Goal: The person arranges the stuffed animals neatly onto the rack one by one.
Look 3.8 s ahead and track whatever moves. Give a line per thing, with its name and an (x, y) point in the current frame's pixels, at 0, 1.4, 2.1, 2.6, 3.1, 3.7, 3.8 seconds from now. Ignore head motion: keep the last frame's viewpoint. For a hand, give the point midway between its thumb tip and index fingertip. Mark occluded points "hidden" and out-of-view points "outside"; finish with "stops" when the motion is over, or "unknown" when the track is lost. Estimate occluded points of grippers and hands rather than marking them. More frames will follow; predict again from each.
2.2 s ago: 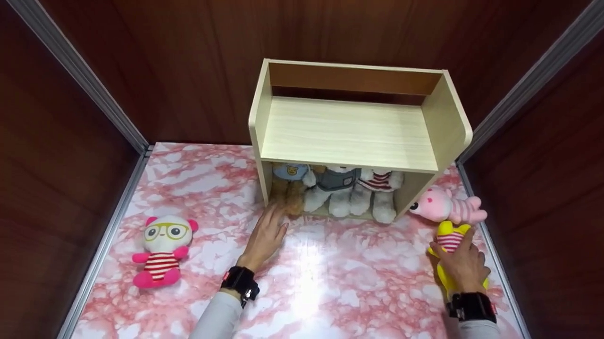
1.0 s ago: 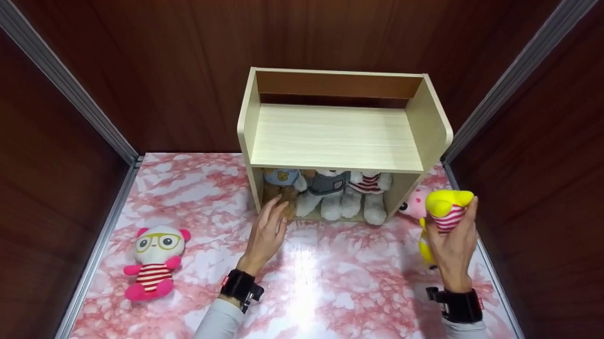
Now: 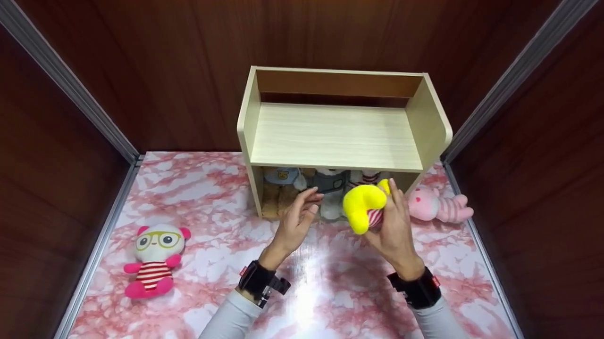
yellow frog plush: (368, 209) (328, 215) (326, 214) (334, 210) (380, 147) (393, 101) (393, 100)
left hand: (321, 195) (321, 203) (316, 199) (321, 200) (308, 202) (301, 204) (300, 205)
right hand: (374, 202) (322, 243) (353, 205) (356, 200) (409, 138) (425, 89) (425, 86)

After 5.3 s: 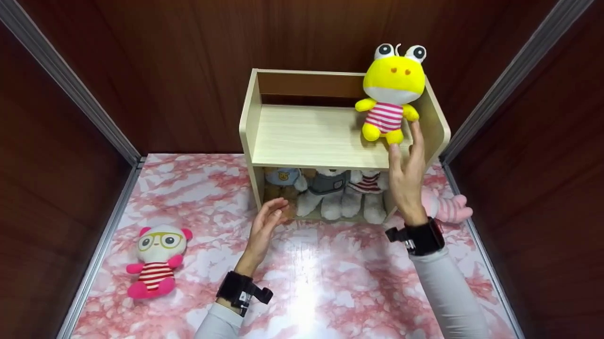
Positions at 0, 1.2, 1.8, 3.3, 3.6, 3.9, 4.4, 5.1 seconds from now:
panda plush with yellow glasses: (158, 260) (158, 260) (158, 260) (164, 224) (171, 210) (182, 204) (218, 204) (272, 204)
left hand: (286, 203) (229, 195) (192, 204) (186, 204) (191, 191) (198, 189) (225, 196) (281, 207)
right hand: (409, 132) (417, 174) (416, 178) (409, 178) (408, 179) (403, 180) (387, 185) (361, 186)

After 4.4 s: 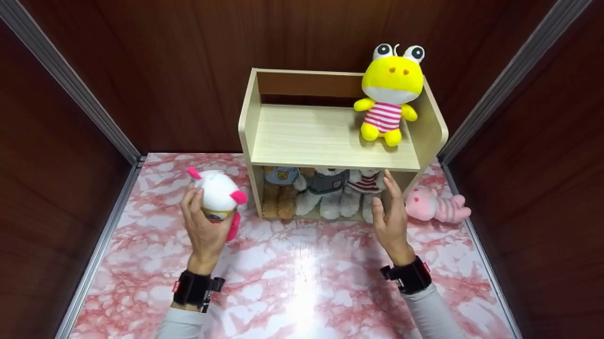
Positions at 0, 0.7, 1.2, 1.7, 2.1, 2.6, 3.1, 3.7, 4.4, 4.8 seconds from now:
panda plush with yellow glasses: (217, 202) (270, 201) (292, 202) (307, 200) (325, 198) (326, 198) (319, 187) (322, 185) (336, 118) (335, 103)
left hand: (224, 195) (280, 205) (307, 207) (324, 212) (300, 202) (315, 204) (311, 195) (312, 194) (281, 192) (266, 196)
right hand: (385, 184) (360, 186) (328, 193) (327, 193) (351, 181) (352, 176) (339, 187) (340, 179) (364, 110) (364, 95)

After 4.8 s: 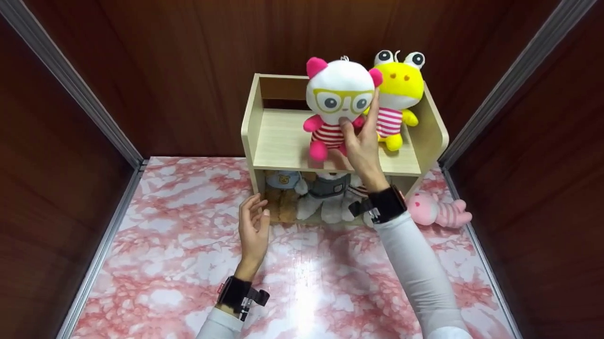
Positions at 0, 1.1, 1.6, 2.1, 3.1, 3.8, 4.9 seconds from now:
pink frog plush: (435, 211) (435, 211) (435, 211) (435, 211) (435, 211) (429, 210) (424, 233)
left hand: (268, 200) (282, 204) (284, 202) (282, 206) (271, 212) (266, 216) (272, 215)
right hand: (365, 101) (362, 88) (362, 95) (383, 130) (459, 193) (429, 209) (434, 233)

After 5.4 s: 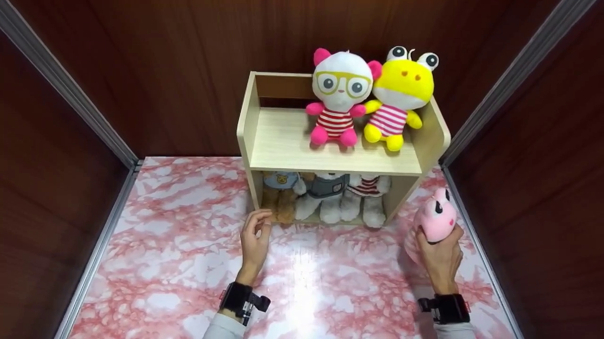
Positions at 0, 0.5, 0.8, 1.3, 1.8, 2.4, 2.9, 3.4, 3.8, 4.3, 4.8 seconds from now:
pink frog plush: (433, 226) (399, 213) (379, 210) (347, 214) (326, 215) (317, 214) (315, 219) (315, 217) (309, 205) (304, 159) (294, 114)
left hand: (276, 214) (306, 215) (314, 211) (326, 209) (322, 207) (309, 197) (308, 197) (304, 191) (282, 192) (272, 195) (266, 196)
right hand: (440, 224) (407, 215) (386, 211) (356, 215) (333, 224) (346, 214) (334, 215) (331, 216) (326, 203) (321, 158) (311, 115)

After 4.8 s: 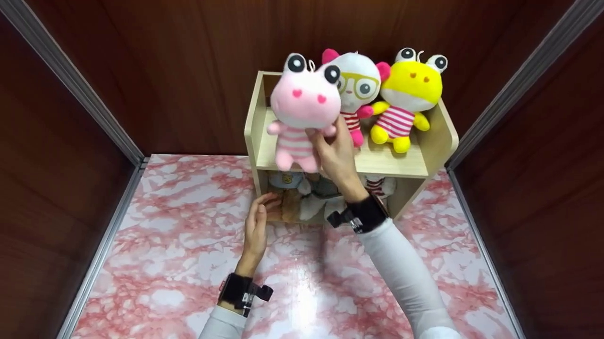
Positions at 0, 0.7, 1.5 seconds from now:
pink frog plush: (303, 114) (290, 101) (288, 99)
right hand: (319, 116) (312, 98) (308, 97)

